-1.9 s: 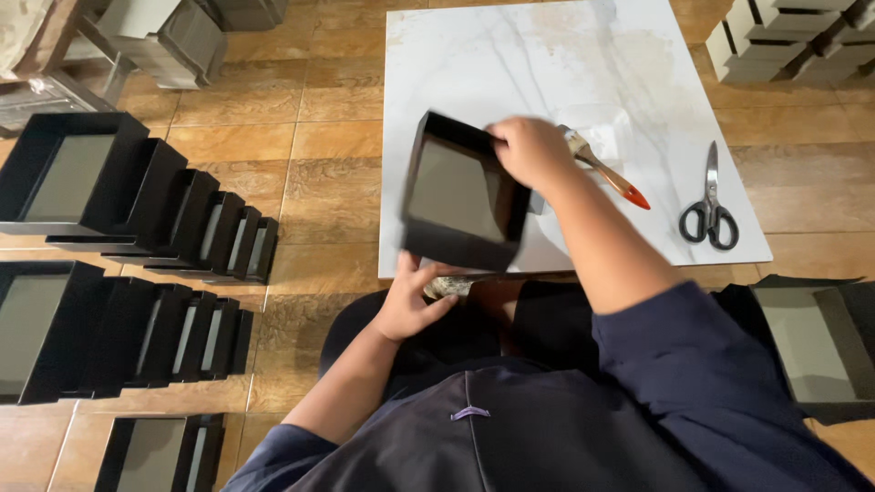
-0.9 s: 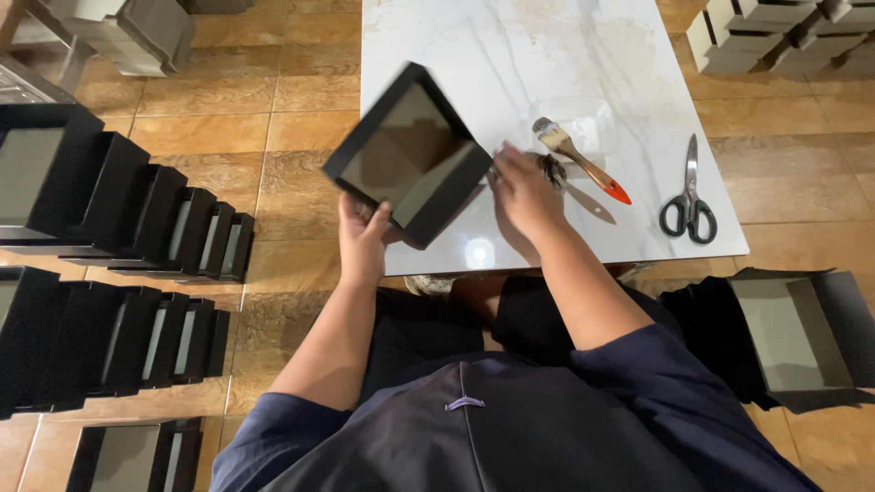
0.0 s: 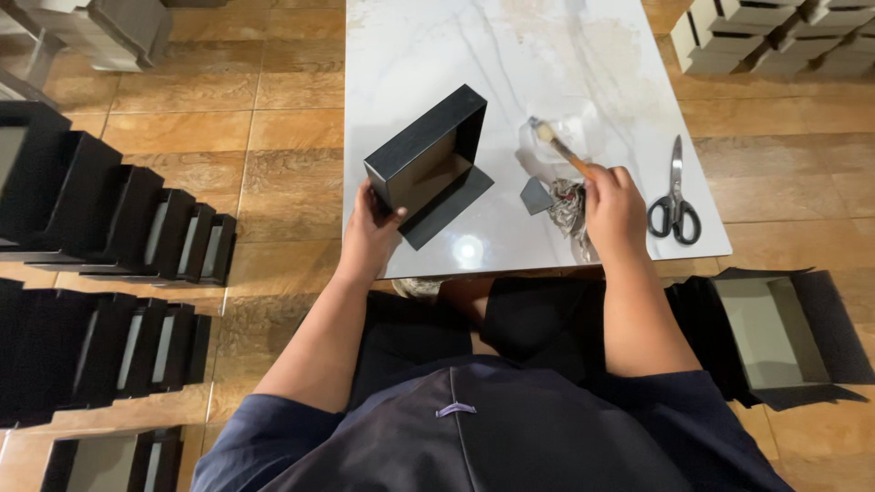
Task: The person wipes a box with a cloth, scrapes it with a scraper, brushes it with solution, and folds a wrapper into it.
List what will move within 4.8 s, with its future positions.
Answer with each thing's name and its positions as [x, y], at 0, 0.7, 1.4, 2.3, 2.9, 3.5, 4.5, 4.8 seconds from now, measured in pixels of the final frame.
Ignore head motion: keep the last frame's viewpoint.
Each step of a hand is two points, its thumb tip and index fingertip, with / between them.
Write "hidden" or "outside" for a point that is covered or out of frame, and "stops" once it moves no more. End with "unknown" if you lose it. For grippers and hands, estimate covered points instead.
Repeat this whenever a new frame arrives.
orange-handled paintbrush: [569, 154] [616, 95] [595, 114] [446, 206] [437, 199] [458, 184] [474, 166] [476, 172]
right hand: [590, 183]/[590, 169] [629, 84]/[628, 84] [593, 111]/[596, 107] [436, 206]/[434, 207] [426, 199]/[424, 207] [450, 184]/[445, 189] [463, 167]/[466, 172] [465, 170]/[471, 176]

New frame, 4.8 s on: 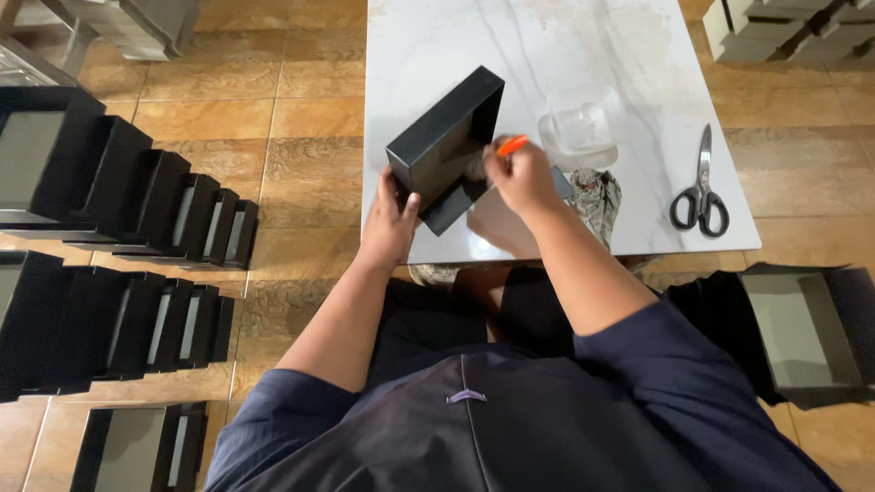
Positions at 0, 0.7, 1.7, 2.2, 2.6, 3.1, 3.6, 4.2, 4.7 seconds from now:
orange-handled paintbrush: [495, 156] [458, 202] [449, 174] [451, 167] [514, 142] [487, 178] [465, 176] [481, 167] [495, 168]
left hand: [420, 194]/[393, 166] [426, 202]/[393, 165] [433, 202]/[396, 165] [435, 201]/[397, 166] [434, 206]/[398, 166] [425, 208]/[396, 168] stops
right hand: [484, 155]/[491, 161] [447, 211]/[438, 198] [446, 177]/[453, 176] [451, 176]/[457, 171] [493, 146]/[493, 143] [468, 186]/[456, 184] [452, 187]/[437, 188] [466, 175]/[453, 181] [488, 165]/[478, 171]

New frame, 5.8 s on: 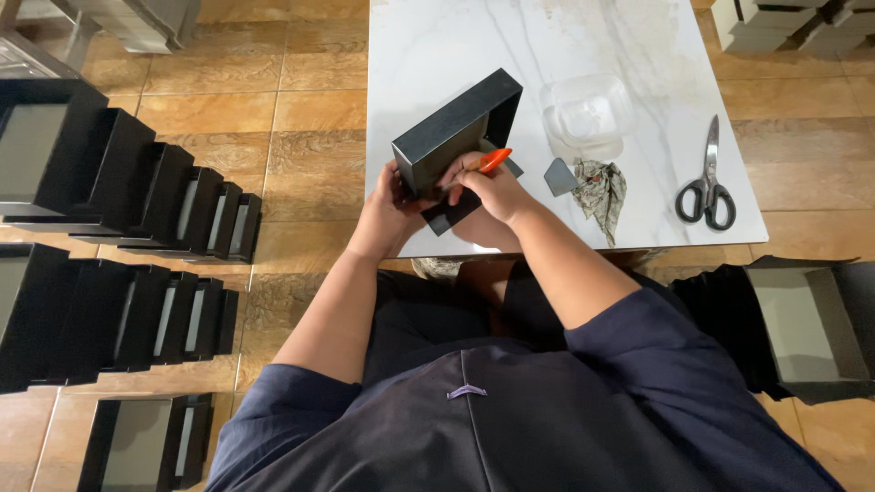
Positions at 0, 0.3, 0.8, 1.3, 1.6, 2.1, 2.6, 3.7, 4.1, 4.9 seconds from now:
black cardboard box: [457, 146] [457, 145] [456, 145] [432, 158] [442, 182] [448, 191] [449, 187] [444, 186] stops
orange-handled paintbrush: [472, 171] [486, 177] [484, 205] [604, 147] stops
crumpled patterned cloth: [599, 193] [599, 193] [599, 193] [599, 193] [599, 193] [599, 193] [599, 193] [524, 234] [513, 223] [487, 141]
left hand: [433, 207]/[408, 163] [428, 205]/[404, 160] [429, 204]/[404, 163] [432, 198]/[404, 197] [441, 248]/[426, 239] [441, 287]/[442, 270] [459, 188]/[451, 190] [466, 203]/[458, 202] stops
right hand: [460, 176]/[445, 185] [477, 170]/[465, 180] [472, 202]/[470, 199] [647, 140]/[614, 141] [629, 146]/[607, 153] [626, 145]/[609, 152] [517, 184]/[506, 195] [538, 220]/[532, 224] [507, 230]/[512, 217] [493, 144]/[491, 146]

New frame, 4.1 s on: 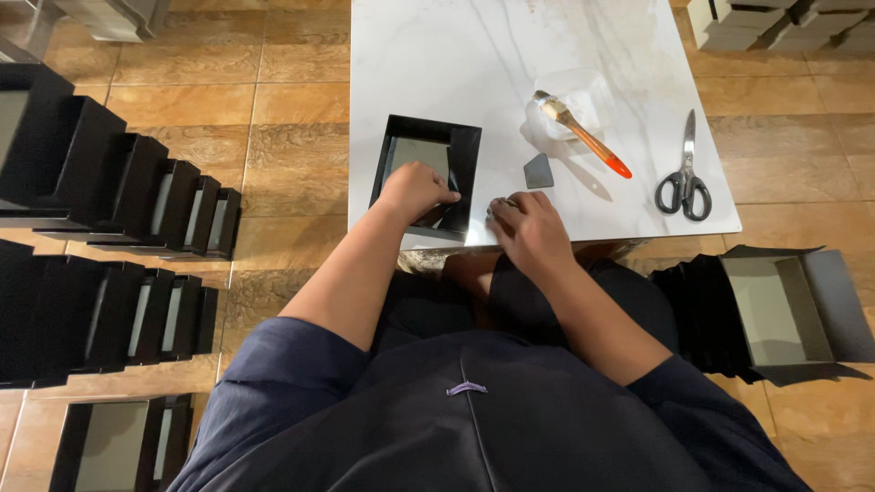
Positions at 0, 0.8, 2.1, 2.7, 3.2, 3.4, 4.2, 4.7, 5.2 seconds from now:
crumpled patterned cloth: [499, 212] [471, 130] [462, 196] [475, 122] [476, 124] [465, 166] [469, 148] [470, 174] [467, 167]
left hand: [456, 200]/[444, 200] [455, 200]/[445, 200] [460, 200]/[447, 201] [457, 201]/[447, 202] [456, 201]/[446, 202] [453, 201]/[447, 203] [455, 198]/[447, 202] [455, 198]/[447, 201] [432, 206]/[442, 168]
right hand: [492, 222]/[497, 210] [477, 137]/[475, 138] [473, 201]/[473, 206] [477, 123]/[477, 124] [483, 124]/[482, 122] [474, 171]/[473, 176] [475, 152]/[468, 155] [482, 178]/[480, 186] [473, 166]/[472, 175]

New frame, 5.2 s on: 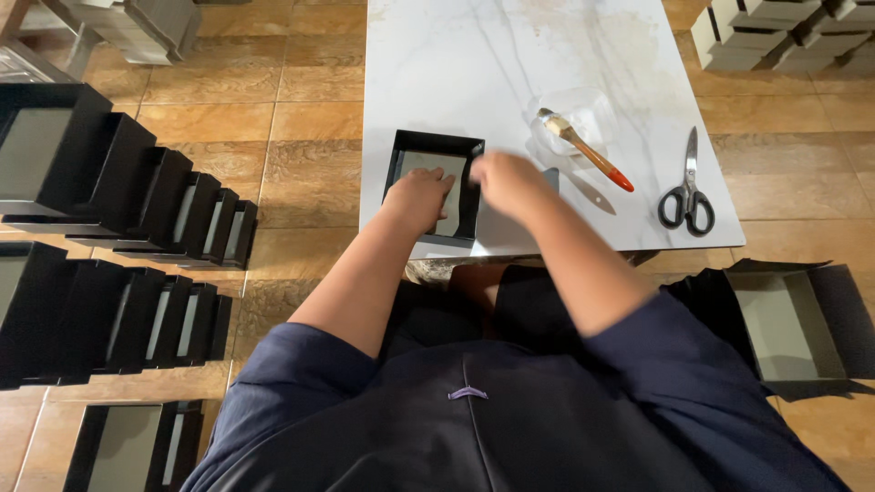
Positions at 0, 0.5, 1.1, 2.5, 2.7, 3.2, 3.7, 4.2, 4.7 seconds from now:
crumpled patterned cloth: [474, 172] [476, 171] [477, 227] [476, 189] [477, 229] [478, 155] [474, 189] [474, 224] [478, 148]
right hand: [481, 176]/[480, 185] [481, 172]/[481, 180] [475, 236]/[478, 244] [483, 193]/[478, 198] [476, 237]/[478, 243] [481, 156]/[480, 163] [483, 194]/[480, 198] [486, 228]/[482, 230] [478, 146]/[479, 152]

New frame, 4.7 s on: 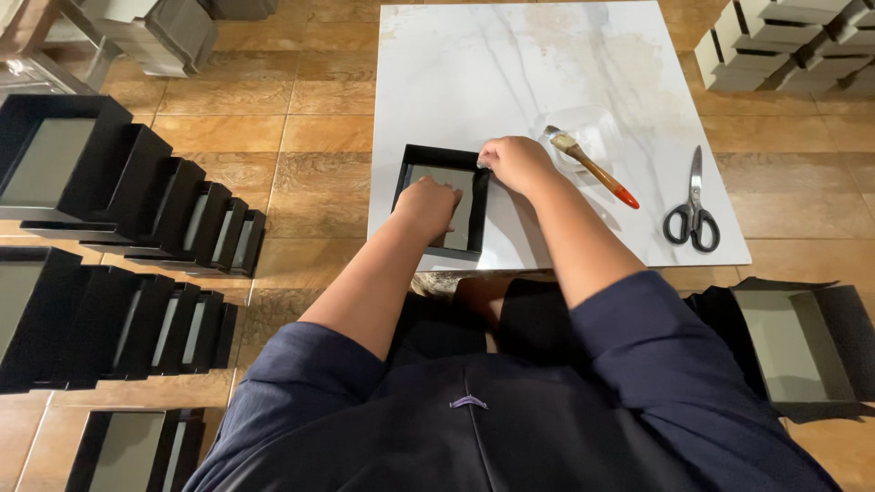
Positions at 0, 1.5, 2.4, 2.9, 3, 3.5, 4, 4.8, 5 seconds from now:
black cardboard box: [440, 200] [441, 198] [430, 175] [443, 167] [443, 167] [445, 162] stops
crumpled patterned cloth: [484, 161] [487, 269] [524, 235] [482, 205] [459, 212] [480, 180] [484, 173] [435, 230] [482, 170]
left hand: [448, 228]/[453, 197] [490, 240]/[475, 248] [388, 187]/[377, 182] [423, 222]/[387, 170] [426, 225]/[388, 173] stops
right hand: [484, 159]/[486, 164] [484, 265]/[494, 245] [520, 247]/[519, 241] [480, 221]/[471, 220] [461, 224]/[449, 226] [473, 194]/[475, 198] [481, 173]/[478, 186] [438, 231]/[437, 238] [482, 182]/[483, 186]

